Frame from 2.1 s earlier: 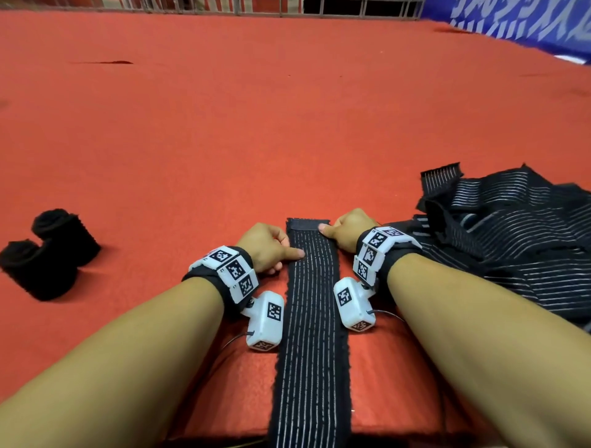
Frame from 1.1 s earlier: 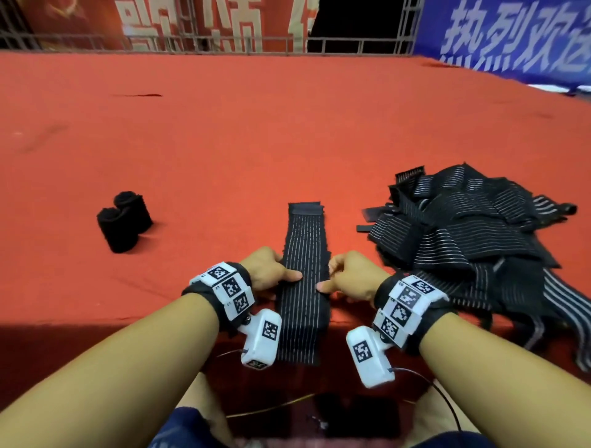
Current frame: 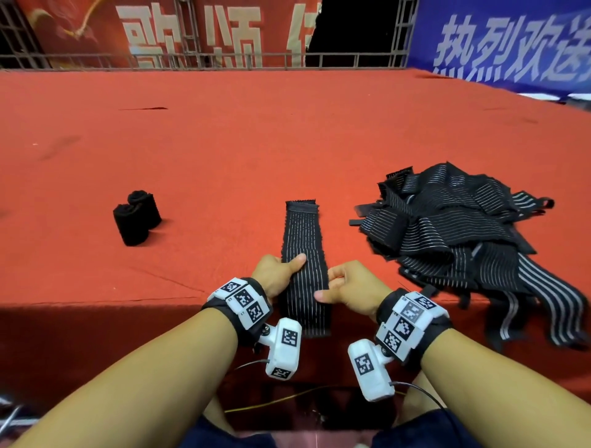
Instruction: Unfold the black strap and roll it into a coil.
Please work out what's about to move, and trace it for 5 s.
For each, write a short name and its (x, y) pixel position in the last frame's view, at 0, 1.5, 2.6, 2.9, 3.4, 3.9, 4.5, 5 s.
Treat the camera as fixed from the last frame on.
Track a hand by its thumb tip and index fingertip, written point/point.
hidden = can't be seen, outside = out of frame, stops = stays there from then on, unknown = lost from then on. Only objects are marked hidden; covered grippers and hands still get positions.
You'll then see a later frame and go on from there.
black striped elastic strap: (305, 269) (305, 248) stops
left hand: (305, 255)/(300, 271) (295, 238)/(301, 249) (300, 258)/(298, 245) (302, 263)/(304, 259) (307, 268)/(306, 263) (309, 268)/(306, 261) (305, 267)/(305, 261) (311, 267)/(307, 265)
right hand: (316, 298)/(318, 292) (315, 264)/(316, 264) (317, 253)/(317, 257) (315, 262)/(313, 257) (313, 266)/(310, 264) (313, 262)/(314, 259) (309, 281)/(312, 265) (315, 268)/(314, 266)

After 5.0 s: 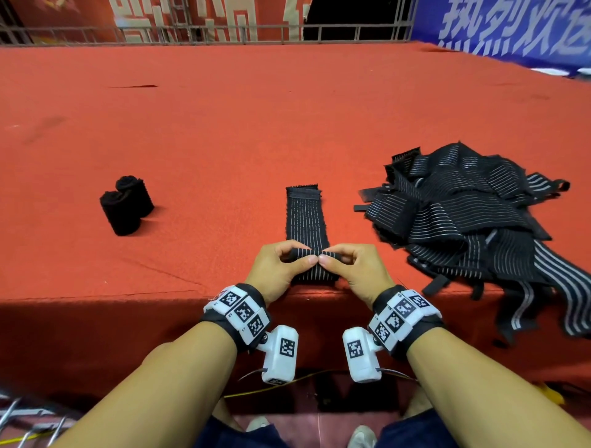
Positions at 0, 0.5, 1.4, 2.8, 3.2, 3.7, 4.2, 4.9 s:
left hand: (315, 258)/(312, 256) (316, 263)/(312, 250) (315, 267)/(309, 258) (316, 276)/(311, 266) (313, 267)/(310, 258) (313, 273)/(313, 256) (314, 267)/(310, 253) (312, 262)/(310, 250)

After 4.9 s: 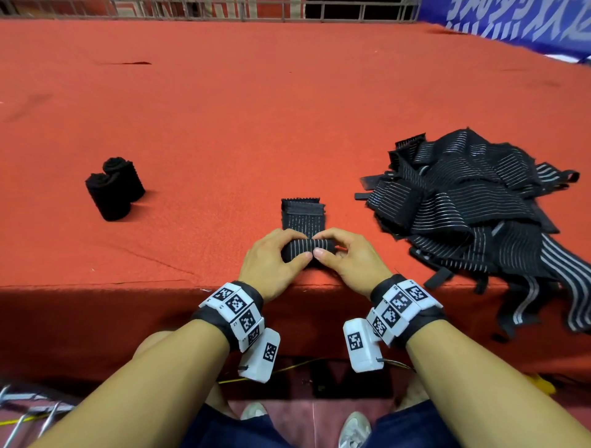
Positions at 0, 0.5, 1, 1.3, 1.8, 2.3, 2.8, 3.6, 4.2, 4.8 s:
black striped elastic strap: (306, 235) (306, 236) (308, 242) (311, 245) (312, 246) (306, 249) (303, 254) (304, 243) (218, 210) (119, 217)
left hand: (309, 252)/(308, 240) (309, 247)/(307, 241) (314, 248)/(308, 247) (313, 269)/(309, 238) (314, 265)/(306, 247) (309, 263)/(305, 242) (311, 266)/(302, 242) (307, 257)/(299, 240) (214, 221)/(190, 216) (108, 239)/(84, 230)
right hand: (313, 249)/(310, 239) (314, 255)/(311, 239) (316, 254)/(313, 237) (317, 244)/(312, 238) (310, 263)/(312, 244) (311, 248)/(310, 241) (315, 242)/(313, 244) (309, 250)/(311, 235) (212, 213)/(231, 204) (111, 237)/(98, 212)

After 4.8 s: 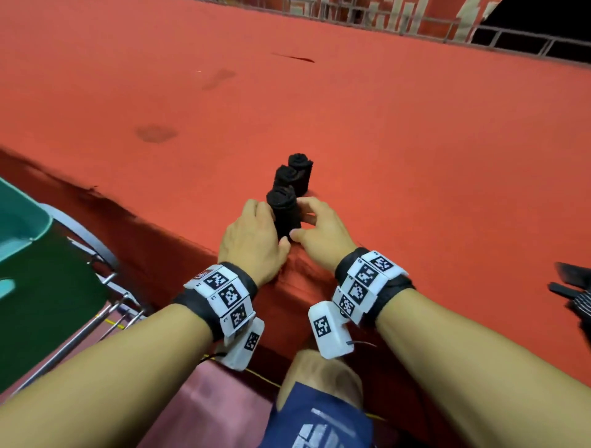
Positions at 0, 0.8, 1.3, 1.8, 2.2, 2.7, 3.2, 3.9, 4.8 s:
black striped elastic strap: (284, 211) (271, 202) stops
black striped elastic strap: hidden hidden hidden hidden hidden outside outside outside (515, 261)
left hand: (286, 237)/(270, 220) (270, 227)/(258, 208) (272, 219)/(255, 213) (389, 236)/(372, 229) outside/(584, 289) outside outside outside (441, 205)/(439, 207)
right hand: (290, 237)/(286, 208) (274, 230)/(275, 194) (283, 226)/(290, 200) (410, 245)/(414, 218) outside outside outside outside (585, 302)/outside

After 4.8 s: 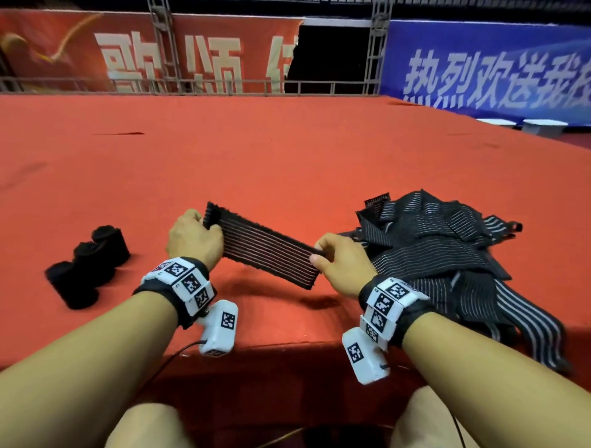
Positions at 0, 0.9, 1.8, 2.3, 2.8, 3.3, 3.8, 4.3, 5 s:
black striped elastic strap: (265, 248) (282, 270) (292, 271) (292, 271) (293, 276) (299, 247) (293, 261) (288, 255) (281, 283)
left hand: (209, 228)/(206, 231) (278, 243)/(275, 217) (279, 239)/(287, 246) (273, 239)/(279, 248) (276, 218)/(286, 212) (278, 184)/(276, 190) (274, 139)/(272, 146) (269, 136)/(267, 145) outside
right hand: (310, 256)/(318, 260) (285, 251)/(282, 241) (287, 238)/(295, 245) (293, 237)/(297, 237) (278, 244)/(288, 224) (302, 184)/(297, 194) (306, 148)/(302, 158) (294, 149)/(290, 159) (309, 6)/(304, 43)

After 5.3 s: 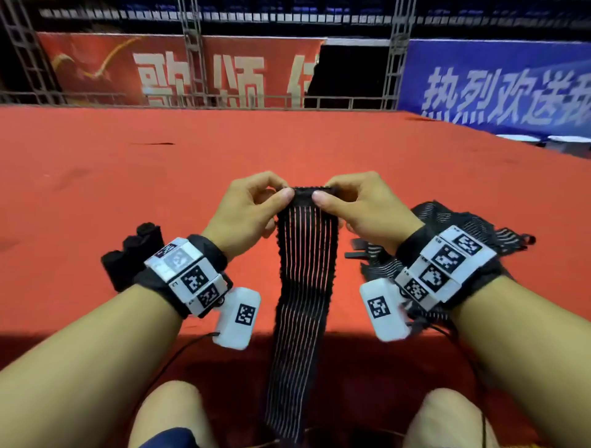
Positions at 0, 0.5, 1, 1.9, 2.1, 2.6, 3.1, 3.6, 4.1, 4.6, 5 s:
black striped elastic strap: hidden hidden hidden (435, 250) (435, 250) (390, 254) (359, 235) (322, 237) (310, 266) (304, 254) (307, 254)
left hand: (287, 192)/(286, 201) (287, 217)/(287, 221) (299, 235)/(297, 226) (314, 262)/(315, 252) (361, 280)/(365, 264) (373, 245)/(375, 244) (342, 234)/(347, 210) (302, 223)/(308, 214) (297, 199)/(304, 210) (305, 213)/(298, 211) (299, 231)/(300, 226)
right hand: (316, 196)/(322, 211) (307, 225)/(310, 228) (309, 239)/(313, 226) (318, 267)/(319, 257) (361, 267)/(359, 259) (394, 276)/(393, 261) (366, 229)/(356, 219) (331, 229)/(328, 226) (323, 219)/(321, 216) (330, 226)/(318, 221) (319, 203)/(333, 191)

